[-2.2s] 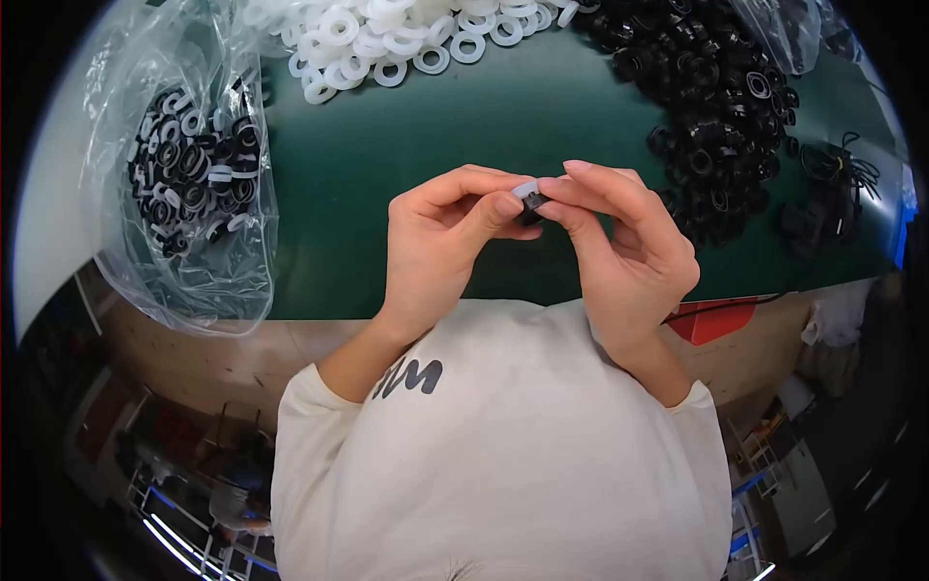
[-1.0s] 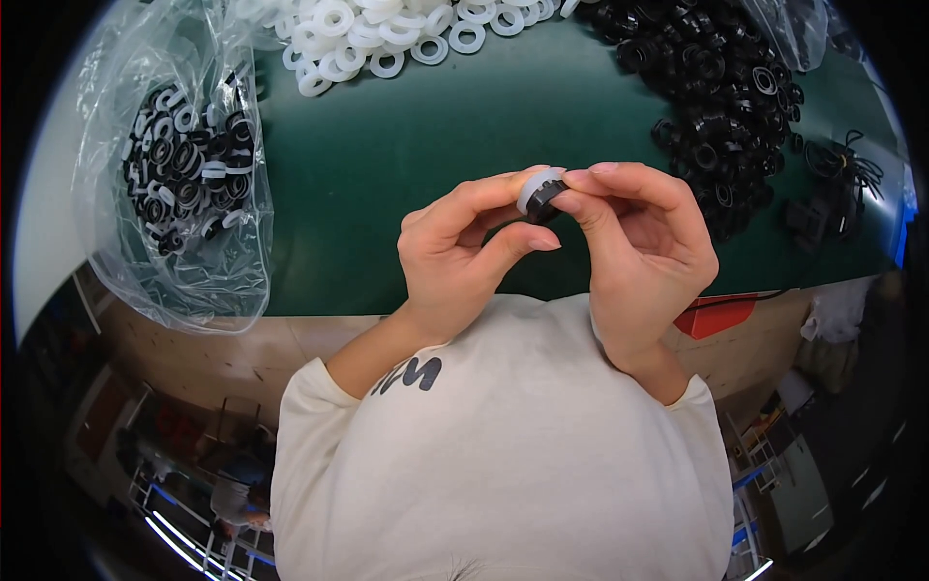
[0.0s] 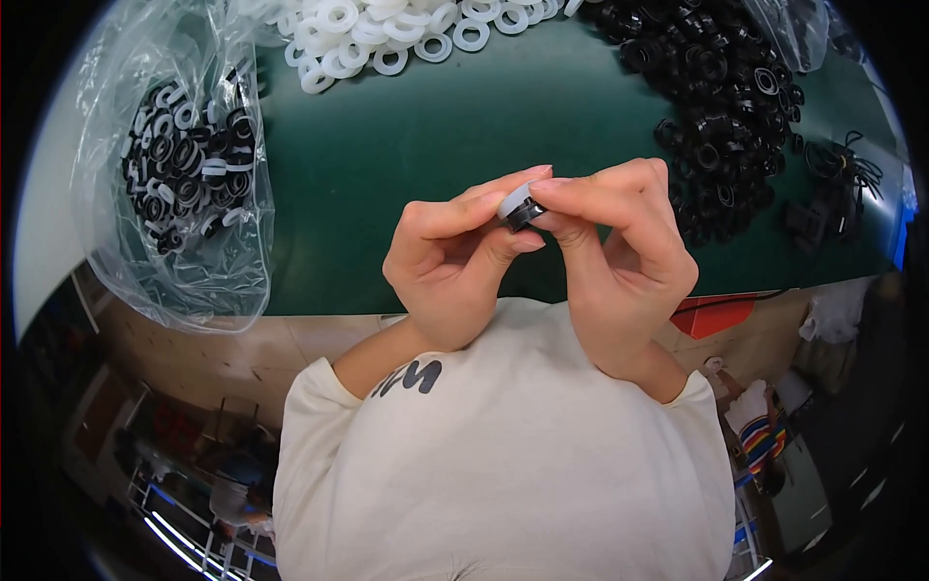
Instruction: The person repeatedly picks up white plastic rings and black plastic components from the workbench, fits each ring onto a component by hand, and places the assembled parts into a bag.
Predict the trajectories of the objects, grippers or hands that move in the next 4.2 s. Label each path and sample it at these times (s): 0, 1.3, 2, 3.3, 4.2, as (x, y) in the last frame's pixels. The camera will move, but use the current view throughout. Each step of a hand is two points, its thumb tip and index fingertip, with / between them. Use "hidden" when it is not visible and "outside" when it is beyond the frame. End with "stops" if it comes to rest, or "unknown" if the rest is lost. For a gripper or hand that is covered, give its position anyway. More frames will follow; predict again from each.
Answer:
white plastic ring: (470, 33) (470, 33) (470, 33) (511, 130) (545, 186)
black plastic component: hidden hidden hidden (542, 255) (566, 187)
left hand: (520, 231)/(488, 205) (494, 199)/(507, 185) (492, 202)/(479, 168) (512, 136)/(510, 102) (522, 200)/(537, 160)
right hand: (554, 201)/(539, 179) (543, 200)/(531, 174) (519, 201)/(518, 172) (577, 140)/(577, 118) (566, 192)/(579, 175)

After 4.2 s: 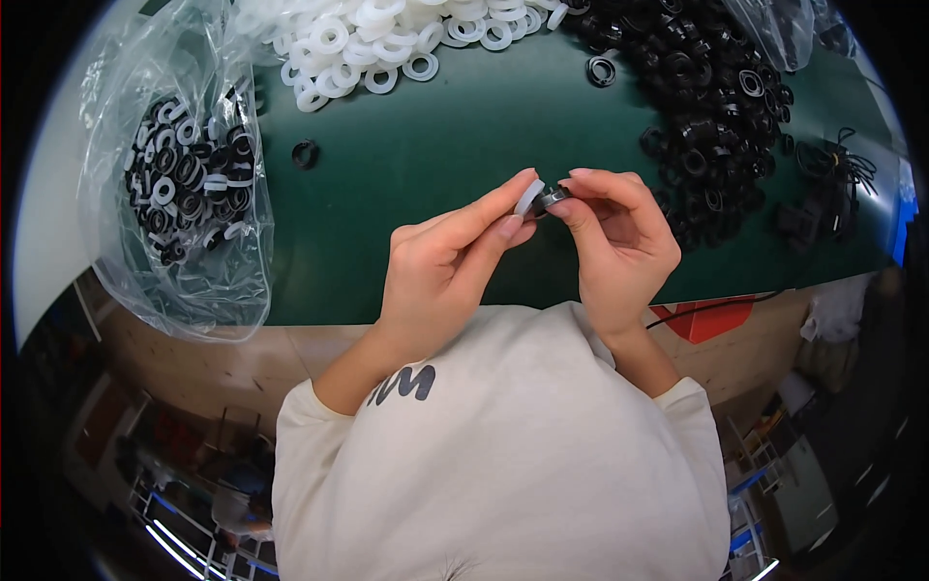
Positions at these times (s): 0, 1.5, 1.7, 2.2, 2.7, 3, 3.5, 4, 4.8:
black plastic component: (305, 154) (305, 154) (301, 149) (477, 193) (440, 181) (444, 163) (501, 174) (511, 188) (496, 188)
white plastic ring: hidden hidden hidden hidden hidden hidden (505, 154) (524, 167) (507, 177)
black plastic component: (601, 71) (601, 71) (601, 71) (539, 168) (617, 58) stops
left hand: (507, 213)/(521, 173) (184, 157)/(139, 153) (309, 159)/(293, 133) (458, 185)/(482, 156) (428, 173)/(436, 155) (433, 156)/(441, 143) (495, 178)/(496, 130) (496, 184)/(490, 156) (495, 181)/(493, 158)
right hand: (551, 204)/(561, 187) (489, 184)/(489, 167) (578, 114)/(586, 102) (567, 154)/(552, 151) (508, 56)/(524, 44) (495, 56)/(504, 36) (516, 160)/(509, 147) (544, 177)/(533, 147) (525, 207)/(518, 169)

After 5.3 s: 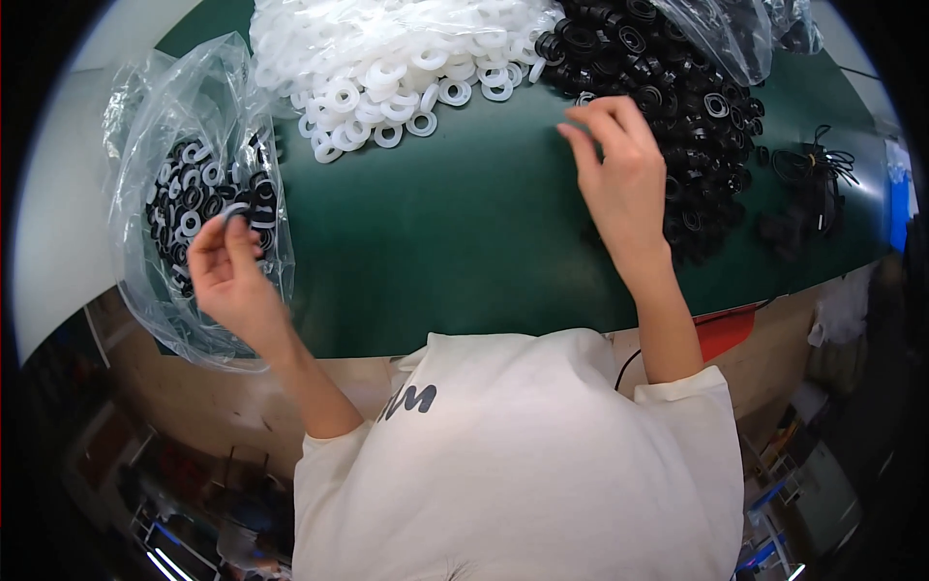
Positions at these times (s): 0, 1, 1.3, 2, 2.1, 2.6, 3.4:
black plastic component: (585, 103) (425, 213) (489, 241) (488, 234) (488, 234) (490, 244) hidden
white plastic ring: (496, 87) (493, 97) (486, 215) (494, 222) (491, 223) (483, 235) hidden
left hand: (244, 219)/(233, 214) (419, 214)/(406, 182) (477, 236)/(472, 213) (482, 236)/(471, 217) (484, 238)/(473, 214) (488, 242)/(477, 224) (466, 189)/(469, 158)
right hand: (568, 137)/(575, 128) (506, 104)/(512, 87) (519, 216)/(501, 203) (516, 240)/(507, 213) (516, 241)/(506, 215) (498, 253)/(497, 228) (510, 187)/(488, 164)

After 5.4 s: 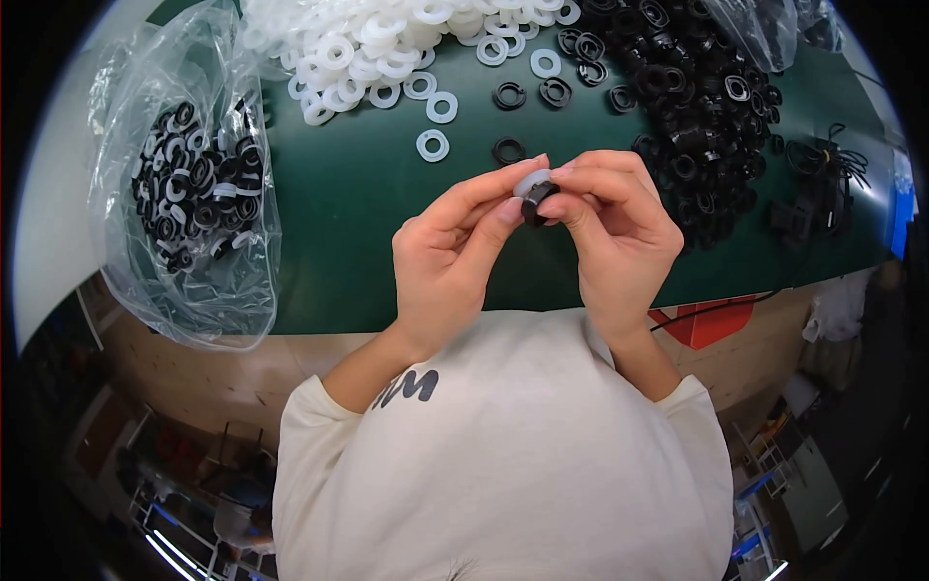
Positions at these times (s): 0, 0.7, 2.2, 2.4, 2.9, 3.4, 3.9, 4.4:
white plastic ring: (530, 182) (535, 190) (221, 195) hidden hidden hidden hidden hidden
black plastic component: (540, 205) (540, 211) (223, 207) hidden hidden hidden hidden hidden
black plastic component: (508, 151) (508, 151) (508, 151) (502, 146) (441, 194) (419, 183) (434, 170) (426, 176)
white plastic ring: (441, 107) (441, 107) (441, 107) (441, 107) (441, 107) (441, 107) (443, 136) (464, 137)
white plastic ring: (420, 86) (420, 86) (420, 86) (420, 86) (420, 86) (420, 86) (436, 101) (436, 111)
black plastic component: (555, 93) (555, 93) (555, 93) (555, 93) (558, 72) (567, 82) (575, 92) (575, 92)
left hand: (506, 204)/(522, 163) (503, 206)/(520, 172) (242, 211)/(226, 193) (281, 187)/(245, 151) (442, 200)/(438, 175) (429, 190)/(416, 164) (432, 168)/(423, 149) (430, 174)/(419, 156)
right hand: (543, 196)/(554, 178) (559, 196)/(566, 191) (521, 163)/(540, 126) (507, 161)/(508, 128) (521, 104)/(533, 63) (494, 120)/(497, 84) (473, 145)/(455, 120) (495, 154)/(484, 138)

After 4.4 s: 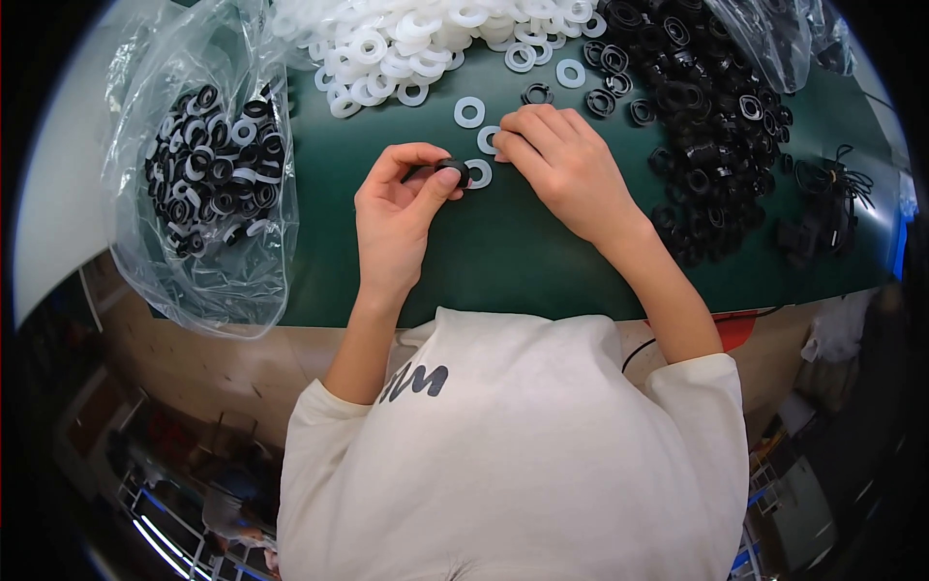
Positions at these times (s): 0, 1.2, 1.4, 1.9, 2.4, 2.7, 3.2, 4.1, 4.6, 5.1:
black plastic component: (451, 174) (496, 208) (506, 217) hidden hidden hidden hidden hidden hidden hidden
white plastic ring: (491, 139) (501, 194) (505, 207) hidden hidden hidden hidden hidden hidden hidden
white plastic ring: (469, 112) (469, 112) (469, 112) (471, 120) (471, 152) (492, 170) (531, 170) (525, 187) (532, 210) (208, 179)
black plastic component: (537, 96) (537, 96) (537, 96) (538, 88) (538, 82) (537, 153) (546, 181) (536, 198) (532, 221) (213, 189)
left hand: (455, 173)/(445, 155) (503, 211)/(491, 183) (503, 207)/(492, 185) (306, 147)/(268, 110) (464, 158)/(465, 159) (486, 174)/(484, 164) (515, 187)/(517, 157) (526, 219)/(514, 185) (519, 225)/(523, 199) (225, 188)/(205, 170)
right hand: (518, 158)/(509, 142) (513, 222)/(505, 193) (509, 222)/(511, 190) (488, 138)/(486, 126) (520, 98)/(544, 81) (548, 152)/(547, 135) (551, 179)/(560, 168) (558, 196)/(568, 198) (545, 225)/(553, 201) (489, 197)/(500, 170)

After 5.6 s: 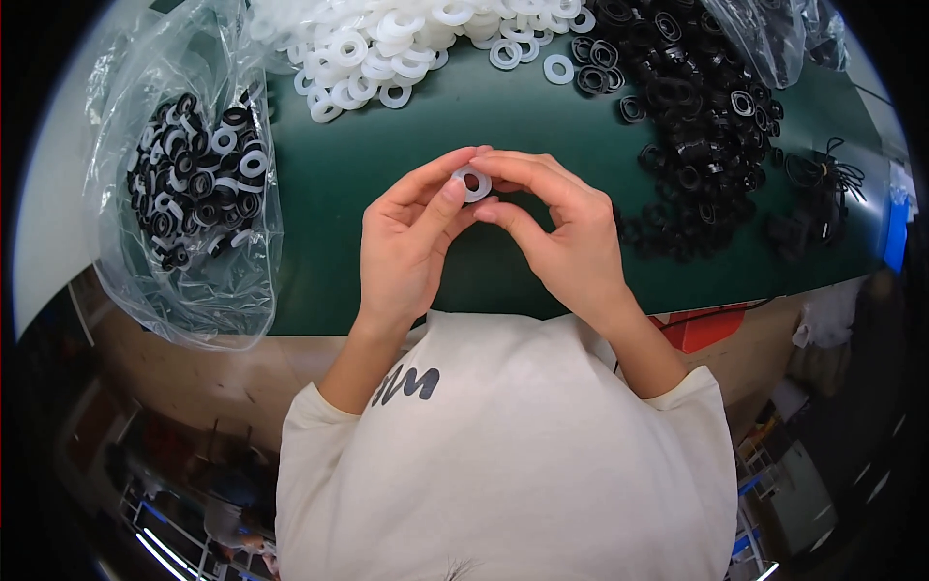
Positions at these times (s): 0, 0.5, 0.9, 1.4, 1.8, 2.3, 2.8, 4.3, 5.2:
white plastic ring: (472, 182) (498, 170) (530, 184) (528, 196) (542, 199) (426, 196) hidden hidden hidden
black plastic component: (591, 80) (576, 151) (535, 201) (537, 209) (539, 216) (423, 207) hidden hidden hidden
white plastic ring: (559, 68) (559, 68) (559, 68) (559, 68) (559, 68) (559, 68) (491, 180) (532, 188) (524, 216)
black plastic component: (631, 109) (631, 109) (631, 109) (631, 109) (631, 109) (631, 109) (631, 109) (534, 208) (525, 229)
left hand: (459, 183)/(468, 146) (491, 185)/(490, 149) (499, 201)/(513, 170) (500, 211)/(520, 183) (521, 231)/(532, 190) (377, 206)/(374, 180) (491, 187)/(487, 141) (509, 207)/(523, 177) (510, 235)/(502, 207)
right hand: (493, 195)/(490, 163) (575, 147)/(583, 124) (544, 200)/(550, 189) (548, 204)/(558, 195) (541, 209)/(557, 201) (526, 187)/(528, 158) (521, 182)/(512, 172) (547, 204)/(553, 194) (529, 227)/(536, 208)

